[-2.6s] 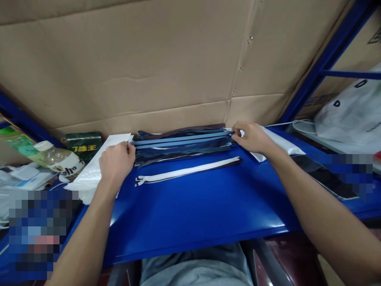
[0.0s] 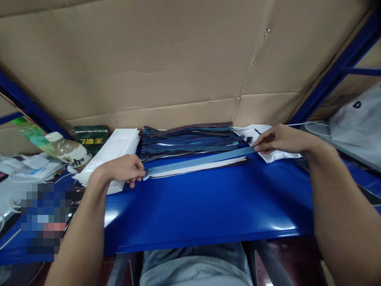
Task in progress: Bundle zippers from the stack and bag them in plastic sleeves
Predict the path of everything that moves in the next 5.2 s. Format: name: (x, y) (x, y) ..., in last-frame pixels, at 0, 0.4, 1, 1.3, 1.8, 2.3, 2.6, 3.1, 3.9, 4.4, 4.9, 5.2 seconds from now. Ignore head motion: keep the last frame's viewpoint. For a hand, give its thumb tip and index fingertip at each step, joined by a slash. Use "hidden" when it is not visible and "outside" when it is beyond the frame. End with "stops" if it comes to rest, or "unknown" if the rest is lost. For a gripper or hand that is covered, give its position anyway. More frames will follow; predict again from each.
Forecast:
navy zipper: (190, 149) (190, 149) (191, 149) (191, 148) (196, 153) (195, 155) (195, 147) (191, 137) (196, 156) (200, 151) (200, 166) (196, 166)
left hand: (145, 176)/(140, 182) (151, 157)/(144, 164) (147, 147)/(148, 147) (149, 144)/(150, 144) (194, 160)/(195, 153) (193, 160)/(193, 159) (186, 153)/(186, 153) (143, 139)/(141, 136) (188, 163)/(190, 165) (150, 157)/(145, 164) (150, 174)/(141, 178) (146, 150)/(145, 148)
right hand: (255, 150)/(255, 149) (248, 144)/(257, 144) (211, 166)/(206, 165) (207, 165)/(201, 163) (196, 161)/(193, 161) (196, 162)/(198, 167) (204, 154)/(201, 157) (242, 137)/(241, 138) (200, 160)/(199, 156) (254, 146)/(247, 142) unknown

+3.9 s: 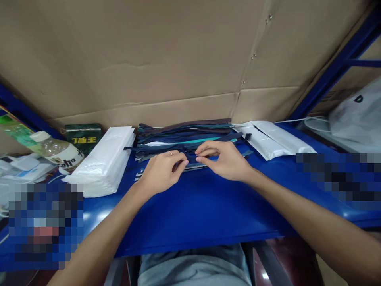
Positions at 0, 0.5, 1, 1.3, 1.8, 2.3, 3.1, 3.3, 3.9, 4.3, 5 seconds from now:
navy zipper: (192, 156) (196, 151) (197, 166) (192, 167) stops
gray-teal zipper: hidden (189, 147) (189, 147) (189, 147) (186, 146) (193, 150) (194, 147) (187, 143) (184, 143) (188, 159) (189, 153)
left hand: (185, 162)/(187, 165) (144, 157)/(139, 164) (145, 174)/(136, 179) (141, 150)/(140, 147) (142, 146)/(143, 146) (182, 154)/(181, 155) (181, 154)/(180, 156) (156, 145)/(156, 146) (138, 138)/(126, 129) (189, 168)/(186, 163) (159, 159)/(157, 167)
right hand: (197, 159)/(196, 155) (253, 143)/(245, 140) unknown

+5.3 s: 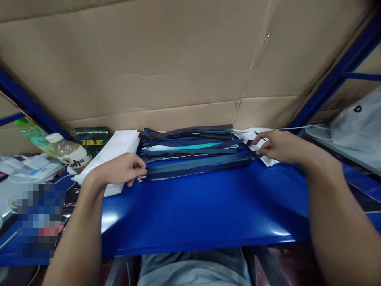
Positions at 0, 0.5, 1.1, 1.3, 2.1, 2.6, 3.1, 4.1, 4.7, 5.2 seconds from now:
dark teal zipper: (192, 152) (192, 152) (190, 152) (191, 151) (193, 162) (194, 158) (189, 138) (193, 160) (194, 161) (201, 158)
left hand: (144, 173)/(138, 182) (151, 170)/(142, 175) (143, 153)/(141, 154) (168, 151)/(168, 152) (196, 170)/(189, 170) (190, 165)/(187, 172) (140, 141)/(135, 148) (191, 170)/(190, 171) (185, 164)/(182, 172) (149, 167)/(146, 173)
right hand: (262, 152)/(252, 147) (244, 148)/(251, 146) (216, 162)/(220, 163) (203, 164)/(203, 163) (196, 170)/(196, 173) (195, 165)/(199, 171) (241, 139)/(240, 141) (199, 169)/(196, 166) (205, 162)/(201, 161) (265, 148)/(259, 144)

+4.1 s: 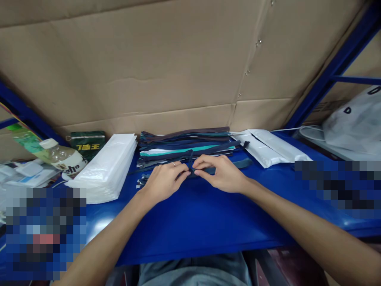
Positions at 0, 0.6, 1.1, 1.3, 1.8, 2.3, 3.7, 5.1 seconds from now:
dark teal zipper: (191, 164) (192, 165) (199, 161) (197, 169) (193, 173) stops
dark navy zipper: hidden hidden (189, 154) (189, 154) (189, 154) (184, 155) (191, 161) (186, 143)
left hand: (189, 174)/(188, 175) (183, 168)/(180, 176) (147, 171)/(143, 178) (146, 181)/(140, 188) (143, 158)/(142, 155) (141, 158)/(141, 156) (192, 170)/(193, 171) (132, 143)/(131, 144)
right hand: (197, 173)/(194, 169) (202, 165)/(199, 164) (261, 150)/(255, 146) (255, 157)/(248, 152) (236, 148)/(241, 146) (209, 161)/(213, 162) (192, 176)/(191, 179) (240, 145)/(238, 147)

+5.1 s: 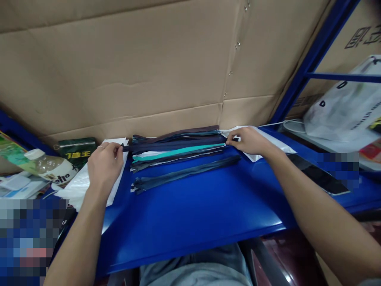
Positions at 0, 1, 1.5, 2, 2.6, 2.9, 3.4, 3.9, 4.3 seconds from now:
dark navy zipper: (177, 144) (184, 169) (187, 162) (191, 169) (187, 172) stops
left hand: (123, 148)/(122, 149) (180, 174)/(180, 175) (135, 177)/(134, 180) (138, 182)/(128, 190) (136, 161)/(137, 159) (142, 156)/(144, 152) (175, 168)/(180, 167) (187, 173)/(185, 164) (181, 170)/(185, 170)
right hand: (229, 142)/(227, 145) (189, 173)/(189, 169) (239, 149)/(238, 145) unknown

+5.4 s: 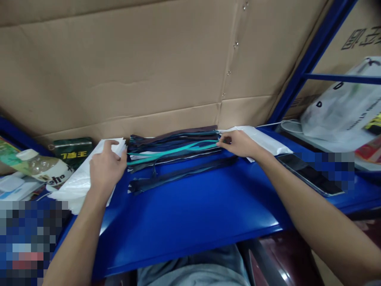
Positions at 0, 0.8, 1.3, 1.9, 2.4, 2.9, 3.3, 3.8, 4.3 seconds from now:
turquoise zipper: (176, 150) (176, 164) (189, 159) (189, 170) hidden hidden hidden hidden hidden
bundle of white and dark zippers: (183, 175) (183, 175) (183, 175) (183, 175) (186, 173) (188, 172) (193, 178) (203, 153) (201, 159)
left hand: (127, 152)/(121, 146) (174, 172)/(174, 177) (129, 180)/(126, 188) (142, 179)/(127, 186) (182, 180)/(185, 171) (179, 175)/(180, 176) (192, 183)/(187, 189) (186, 139)/(199, 143) (181, 125)/(189, 134)
right hand: (219, 143)/(221, 146) (188, 168)/(186, 166) (246, 145)/(239, 142) (231, 153)/(233, 146) (194, 176)/(190, 173) (193, 176)/(190, 173) (194, 183)/(202, 188) (203, 151)/(209, 171) unknown

